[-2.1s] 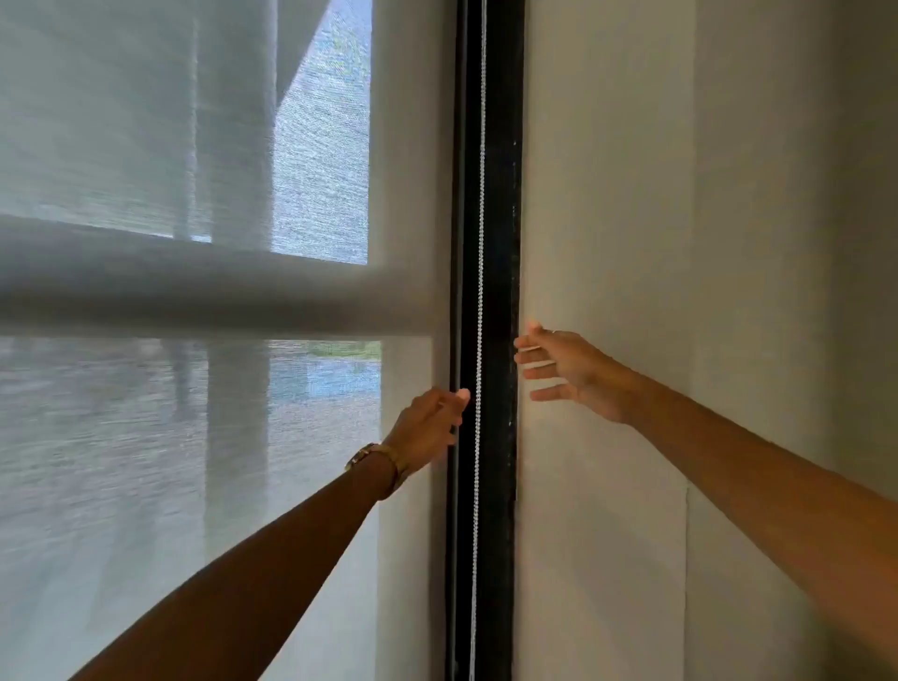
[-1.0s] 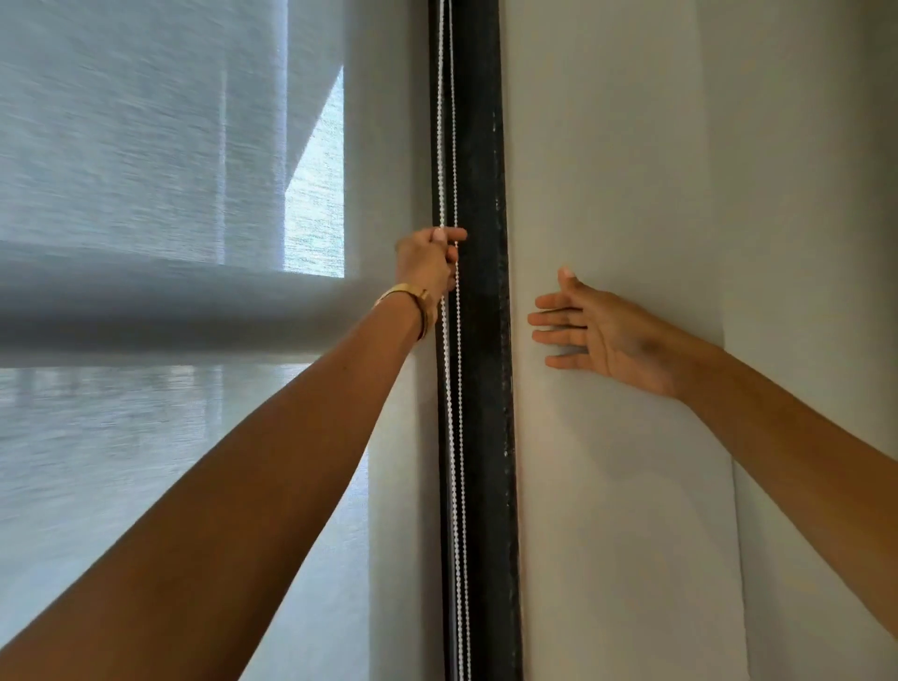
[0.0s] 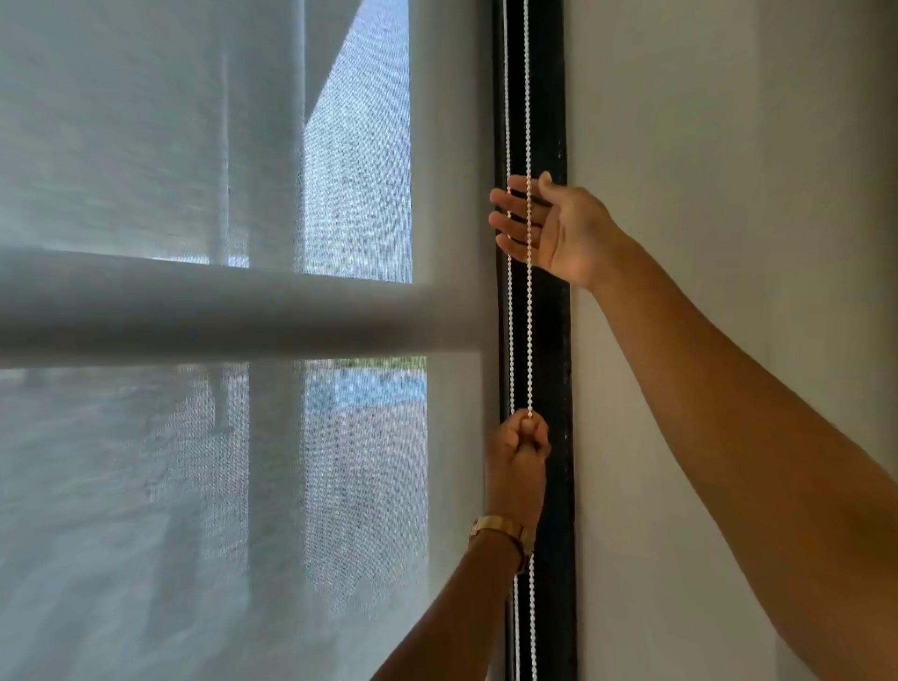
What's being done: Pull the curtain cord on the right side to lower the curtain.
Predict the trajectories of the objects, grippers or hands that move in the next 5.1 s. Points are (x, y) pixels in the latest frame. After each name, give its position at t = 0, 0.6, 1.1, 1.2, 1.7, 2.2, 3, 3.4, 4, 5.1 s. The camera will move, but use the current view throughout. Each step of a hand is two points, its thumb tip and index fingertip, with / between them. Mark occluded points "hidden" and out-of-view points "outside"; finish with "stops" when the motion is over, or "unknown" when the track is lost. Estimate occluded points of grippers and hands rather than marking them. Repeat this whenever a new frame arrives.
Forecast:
white beaded cord: (529, 351) (533, 466) (539, 430) (537, 428) (556, 364) (552, 431) (542, 451) (536, 424) (505, 378) (541, 397)
grey roller blind: (246, 330) (253, 444) (270, 399) (266, 396) (269, 380) (270, 408) (249, 402) (245, 349) (245, 371) (257, 342)
left hand: (524, 442)/(543, 444) (522, 630)/(554, 648) (506, 308)/(538, 319) (530, 287)/(551, 291) (549, 390)/(567, 400) (550, 464)/(572, 480) (511, 422)/(539, 442) (503, 181)/(535, 211) (504, 228)/(525, 221) (539, 467)/(559, 486)
right hand: (541, 180)/(502, 186) (540, 345)/(532, 344) (539, 552)/(520, 571) (536, 581)/(521, 599) (562, 592)/(528, 613) (577, 336)/(530, 343) (542, 353)/(527, 354) (530, 457)/(521, 474) (477, 481)/(457, 485) (531, 292)/(498, 309)

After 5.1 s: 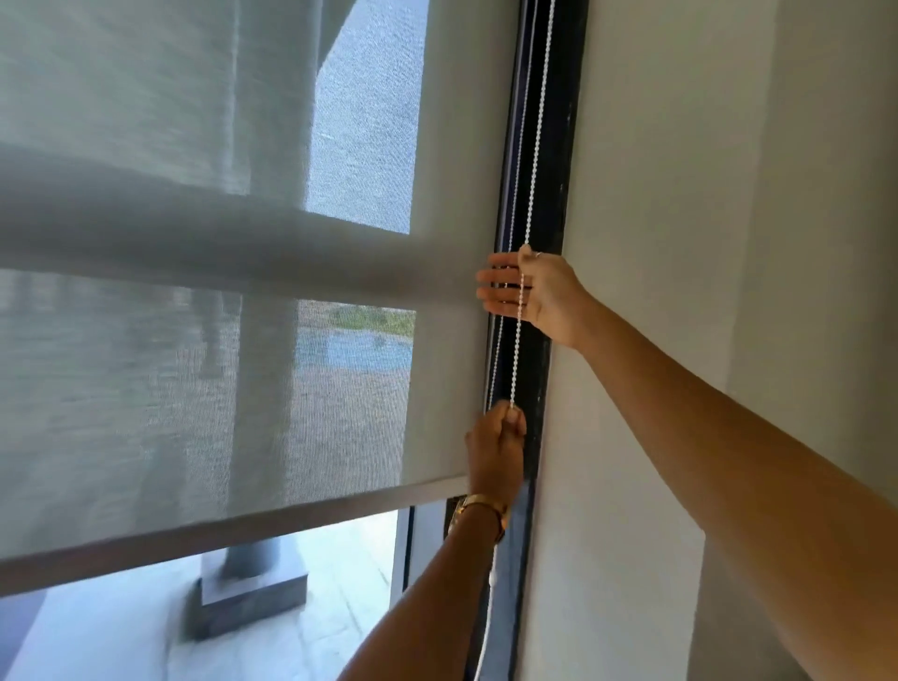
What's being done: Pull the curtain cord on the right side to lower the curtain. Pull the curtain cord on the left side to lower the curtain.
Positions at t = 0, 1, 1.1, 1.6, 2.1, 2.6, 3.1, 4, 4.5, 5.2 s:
white beaded cord: (516, 351) (522, 344) (518, 342) (513, 340) (526, 304) (511, 350) (504, 368) (453, 425) (331, 586) hidden
grey roller blind: (250, 274) (280, 227) (278, 218) (263, 197) (271, 157) (275, 149) (265, 140) (128, 139) stops
left hand: (507, 417)/(522, 434) (467, 405)/(496, 424) (475, 367)/(498, 376) (517, 271)/(541, 267) (521, 340)/(542, 339) (502, 414)/(516, 423) (497, 422)/(511, 426) (376, 485)/(389, 486) outside unknown
right hand: (521, 249)/(487, 264) (512, 401)/(505, 405) (503, 410)/(491, 419) (498, 439)/(481, 443) (497, 511)/(479, 518) (534, 390)/(501, 395) (513, 318)/(494, 314) (434, 434)/(461, 399) outside unknown

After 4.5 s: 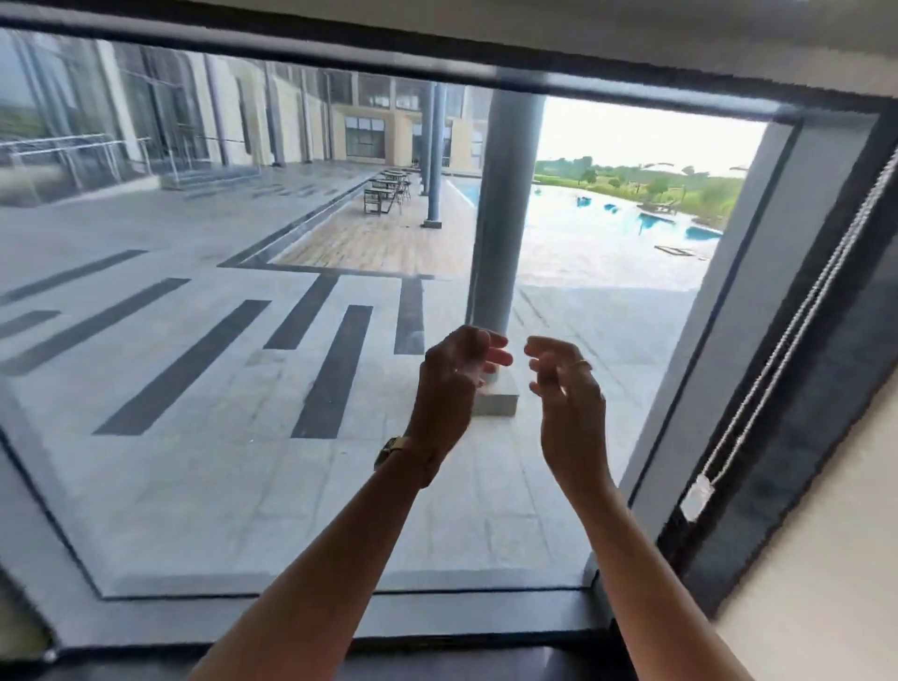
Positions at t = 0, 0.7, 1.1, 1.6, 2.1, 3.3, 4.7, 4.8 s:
left hand: (487, 331)/(506, 340) outside outside outside outside outside unknown
right hand: (545, 360)/(525, 348) outside outside outside outside outside unknown

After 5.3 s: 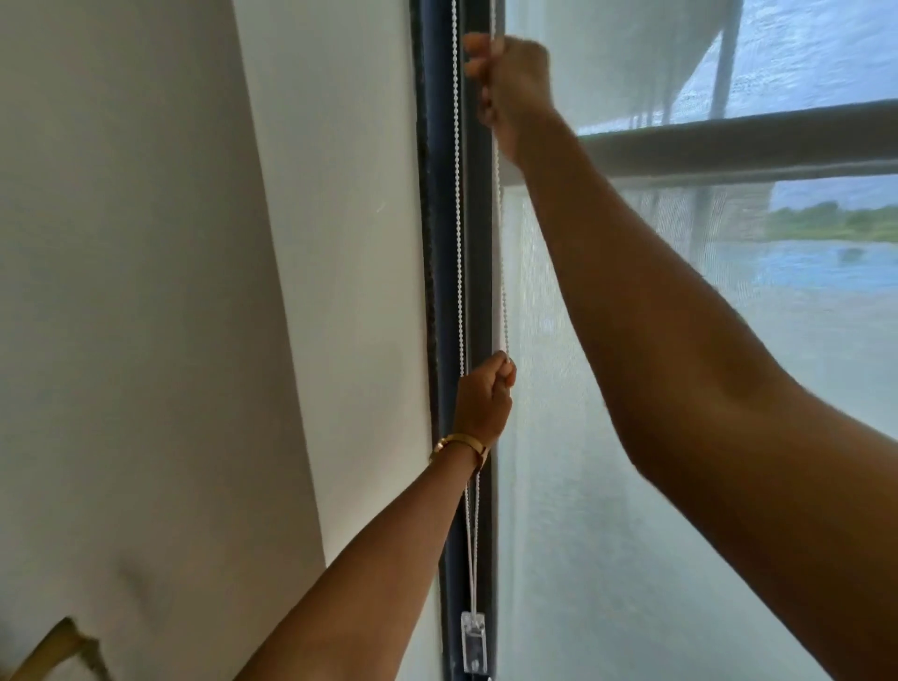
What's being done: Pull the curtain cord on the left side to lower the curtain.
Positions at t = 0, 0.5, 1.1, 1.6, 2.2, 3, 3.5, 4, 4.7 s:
white beaded cord: (502, 316) (486, 231) (488, 254) (488, 212) (488, 224) (517, 222) (493, 231) (480, 268) (486, 255)
grey roller blind: (730, 267) (695, 205) (685, 220) (693, 235) (717, 188) (695, 211) (679, 204) (676, 212) (663, 189)
left hand: (498, 371)/(514, 387) (439, 135)/(482, 147) (483, 108)/(514, 113) (478, 197)/(501, 205) (483, 295)/(504, 313) (467, 253)/(509, 271) (477, 54)/(518, 69) (475, 202)/(491, 194) (486, 293)/(503, 300)
right hand: (500, 52)/(465, 55) (490, 157)/(481, 148) (486, 356)/(483, 374) (508, 264)/(480, 273) (497, 20)/(469, 19) (520, 205)/(501, 219) (491, 305)/(485, 326) (481, 397)/(464, 412) (499, 169)/(459, 185)

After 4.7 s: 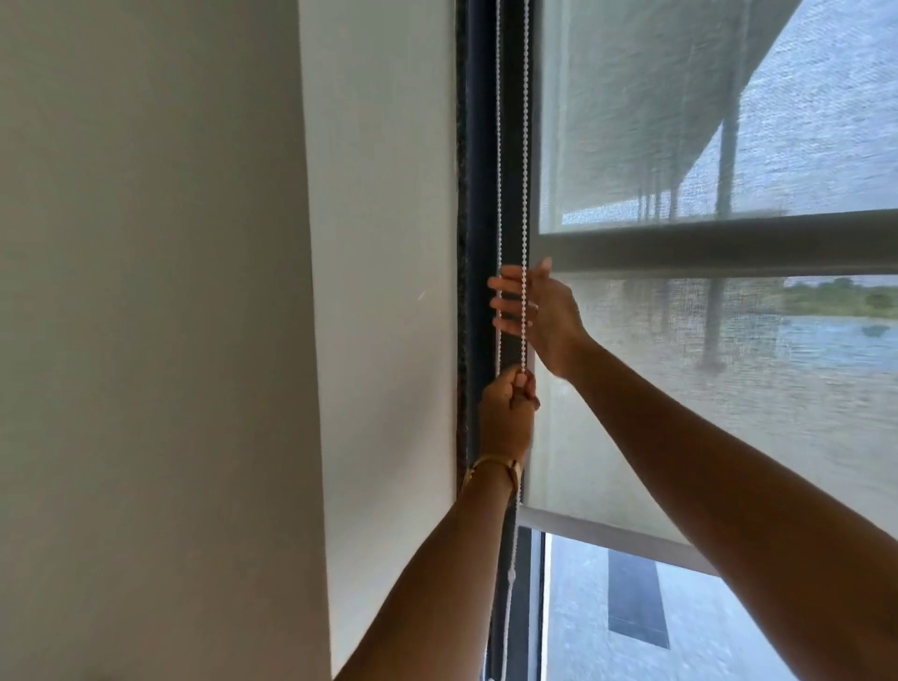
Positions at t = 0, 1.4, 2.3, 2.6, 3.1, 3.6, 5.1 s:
white beaded cord: (523, 344) (550, 333) (519, 352) (525, 335) (505, 321) (514, 334) (495, 333)
grey roller blind: (716, 288) (736, 208) (734, 162) (720, 158) (711, 139) (711, 118) (747, 95)
left hand: (523, 383)/(542, 393) (500, 277)/(535, 300) (517, 214)/(537, 229) (531, 277)/(546, 280) (499, 369)/(512, 362) (501, 408)/(522, 397) (500, 385)/(522, 392)
right hand: (540, 262)/(497, 274) (551, 366)/(538, 381) (517, 481)/(513, 511) (522, 463)/(497, 487) (544, 232)/(514, 250) (517, 204)/(490, 206) (495, 313)/(482, 313)

